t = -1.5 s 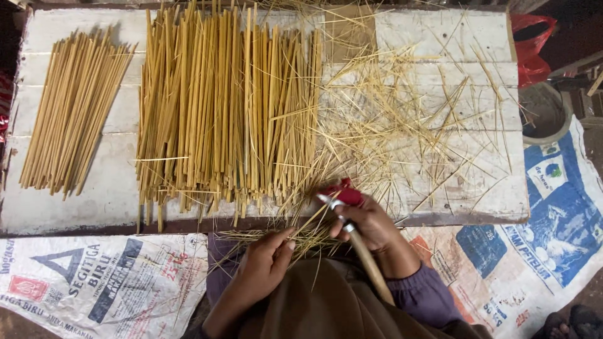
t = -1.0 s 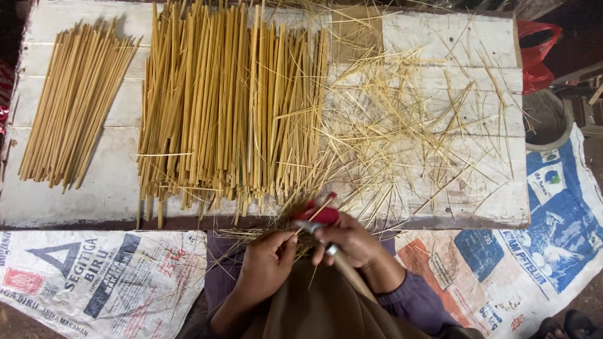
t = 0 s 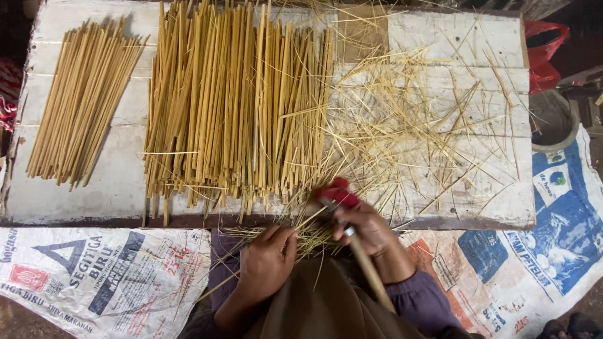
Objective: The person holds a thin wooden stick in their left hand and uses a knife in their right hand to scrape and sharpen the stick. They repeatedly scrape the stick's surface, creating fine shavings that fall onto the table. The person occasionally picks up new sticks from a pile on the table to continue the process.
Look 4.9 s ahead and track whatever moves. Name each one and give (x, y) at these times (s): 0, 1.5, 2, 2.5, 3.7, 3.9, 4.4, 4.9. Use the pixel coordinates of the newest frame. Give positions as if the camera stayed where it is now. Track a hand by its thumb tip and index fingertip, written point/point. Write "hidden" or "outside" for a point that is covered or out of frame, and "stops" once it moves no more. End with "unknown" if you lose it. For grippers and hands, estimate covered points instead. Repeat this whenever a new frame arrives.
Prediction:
wooden-handled knife: (358, 249) (376, 258) (345, 261) (360, 249) (296, 210) (313, 214) (374, 230) (431, 253)
thin bamboo stick: (264, 252) (253, 239) (317, 222) (323, 213) hidden hidden hidden hidden
left hand: (293, 234)/(295, 231) (267, 233)/(267, 232) (295, 241)/(297, 236) (278, 254)/(281, 254) (86, 181)/(64, 177) (77, 157)/(24, 144) (185, 174)/(156, 155) (331, 227)/(335, 219)
right hand: (336, 215)/(323, 194) (397, 183)/(339, 191) (319, 224)/(306, 210) (337, 211)/(326, 192) (261, 163)/(247, 148) (288, 169)/(272, 154) (370, 177)/(364, 184) (436, 205)/(433, 209)

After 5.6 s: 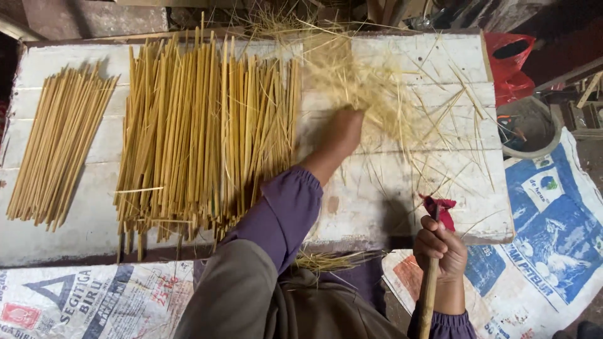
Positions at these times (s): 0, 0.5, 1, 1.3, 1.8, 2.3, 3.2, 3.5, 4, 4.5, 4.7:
wooden-handled knife: (430, 276) (431, 259) (384, 258) (380, 268) (359, 264) (373, 264) (360, 263) (323, 279) (329, 274) (344, 266) (361, 259)
thin bamboo stick: hidden hidden (272, 136) (265, 141) (304, 197) (327, 225) (327, 219) (312, 213) (304, 219) (306, 221) (311, 223)
heap of fine bamboo shavings: (363, 89) (270, 4) (253, 30) stops
left hand: (346, 126)/(368, 103) outside (263, 176)/(259, 174) (244, 187)/(248, 177) (256, 259)/(257, 245) (277, 245)/(261, 242) (289, 266)/(287, 265) (276, 258)/(276, 252) (271, 264)/(277, 257) (272, 270)/(278, 259) (268, 275)/(273, 265)
right hand: (438, 225)/(436, 228) (435, 216)/(433, 219) (376, 218)/(373, 217) (369, 230)/(361, 216) (348, 218)/(325, 201) (359, 213)/(351, 196) (342, 216)/(328, 195) (293, 247)/(283, 235) (301, 238)/(291, 215) (322, 228)/(314, 204) (330, 211)/(318, 187)

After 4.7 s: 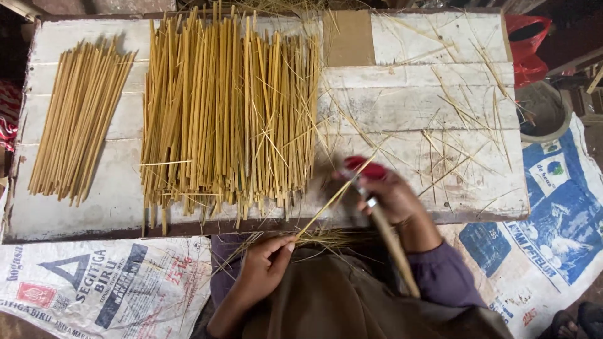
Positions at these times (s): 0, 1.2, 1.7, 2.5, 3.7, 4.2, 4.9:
wooden-handled knife: (385, 231) (405, 224) (390, 231) (373, 241) (413, 210) (375, 226) (364, 241)
thin bamboo stick: (333, 199) (324, 208) (325, 208) (331, 209) (339, 210) (324, 207) (324, 210)
right hand: (356, 184)/(340, 163) (385, 173)/(379, 144) (364, 189)/(360, 156) (347, 205)/(330, 184) (407, 157)/(398, 143) (351, 190)/(338, 175) (341, 207)/(330, 189)

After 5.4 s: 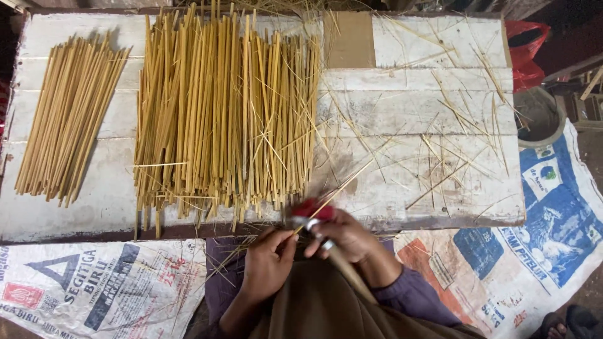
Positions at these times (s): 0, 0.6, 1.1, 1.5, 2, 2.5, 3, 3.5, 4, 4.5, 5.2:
wooden-handled knife: (337, 257) (357, 247) (370, 236) (350, 249) (358, 244) (353, 253) (407, 243) (417, 251) (389, 245) (389, 235) (400, 219)
thin bamboo stick: (325, 203) (327, 205) (316, 212) (306, 217) (281, 255) (283, 259) (309, 236) (278, 193) (323, 210) (330, 214) (324, 220)
left hand: (293, 239)/(295, 235) (292, 242)/(291, 239) (283, 245)/(283, 242) (285, 239)/(285, 237) (298, 238)/(301, 237) (305, 241)/(311, 238) (328, 229)/(332, 238) (286, 197)/(294, 195) (259, 248)/(254, 220) (302, 248)/(305, 245) (298, 251)/(293, 265)
right hand: (312, 230)/(299, 211) (330, 212)/(315, 195) (349, 196)/(336, 183) (323, 213)/(308, 188) (333, 206)/(323, 191) (329, 223)/(316, 196) (401, 190)/(392, 169) (412, 202)/(402, 193) (370, 194)/(364, 190) (367, 187)/(354, 177) (387, 170)/(375, 156)

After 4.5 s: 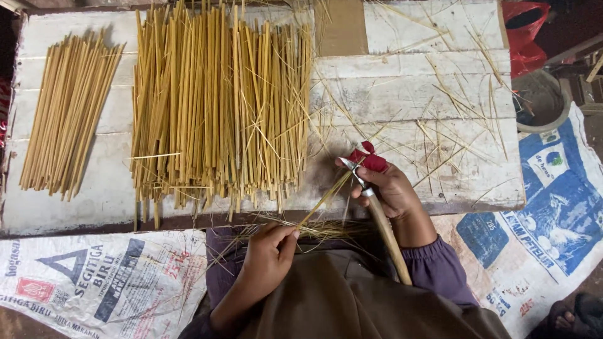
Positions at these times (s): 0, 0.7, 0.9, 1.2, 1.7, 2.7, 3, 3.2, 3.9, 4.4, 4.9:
wooden-handled knife: (382, 219) (392, 203) (332, 252) (374, 216) (380, 210) (378, 221) (365, 226) (342, 242) (378, 213) (338, 248) (333, 260)
thin bamboo stick: (322, 201) (317, 206) (313, 206) (315, 205) (312, 207) (311, 211) (310, 211) (308, 207) (310, 212) (307, 215) (306, 218)
left hand: (295, 234)/(298, 231) (292, 237)/(286, 252) (291, 234)/(292, 243) (291, 235)/(290, 246) (289, 239)/(295, 226) (287, 243)/(294, 234) (285, 245)/(292, 237) (286, 239)/(292, 225) (284, 249)/(298, 238) (284, 246)/(297, 233) (283, 248)/(300, 239)
right hand: (358, 172)/(346, 163) (378, 155)/(366, 142) (306, 228)/(300, 223) (354, 168)/(343, 152) (358, 162)/(344, 150) (358, 171)/(349, 155) (341, 182)/(328, 164) (317, 212)/(301, 189) (355, 168)/(340, 145) (312, 219)/(294, 201) (303, 237)/(289, 220)

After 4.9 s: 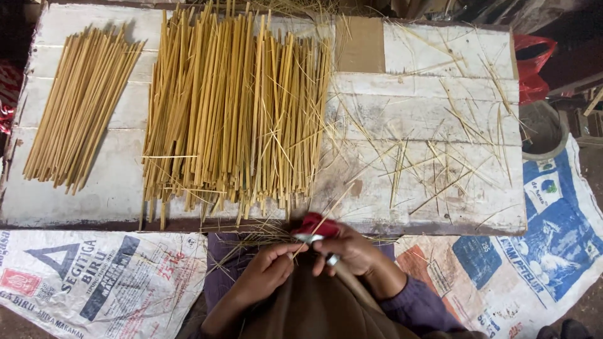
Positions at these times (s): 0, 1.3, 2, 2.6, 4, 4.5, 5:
wooden-handled knife: (343, 272) (351, 251) (334, 264) (379, 242) (373, 242) (366, 240) (417, 212)
thin bamboo stick: (317, 227) (278, 251) (260, 258) (252, 266) (319, 214) (315, 214) (232, 246)
left hand: (292, 256)/(309, 248) (294, 242)/(294, 240) (291, 234)/(291, 236) (288, 243)/(289, 243) (286, 248)/(288, 249) (266, 259)/(271, 260) (213, 270)/(221, 273)
right hand: (314, 247)/(299, 228) (327, 222)/(316, 205) (306, 238)/(299, 232) (364, 202)/(351, 184) (354, 197)/(342, 189) (344, 205)/(334, 187) (416, 154)/(412, 136)

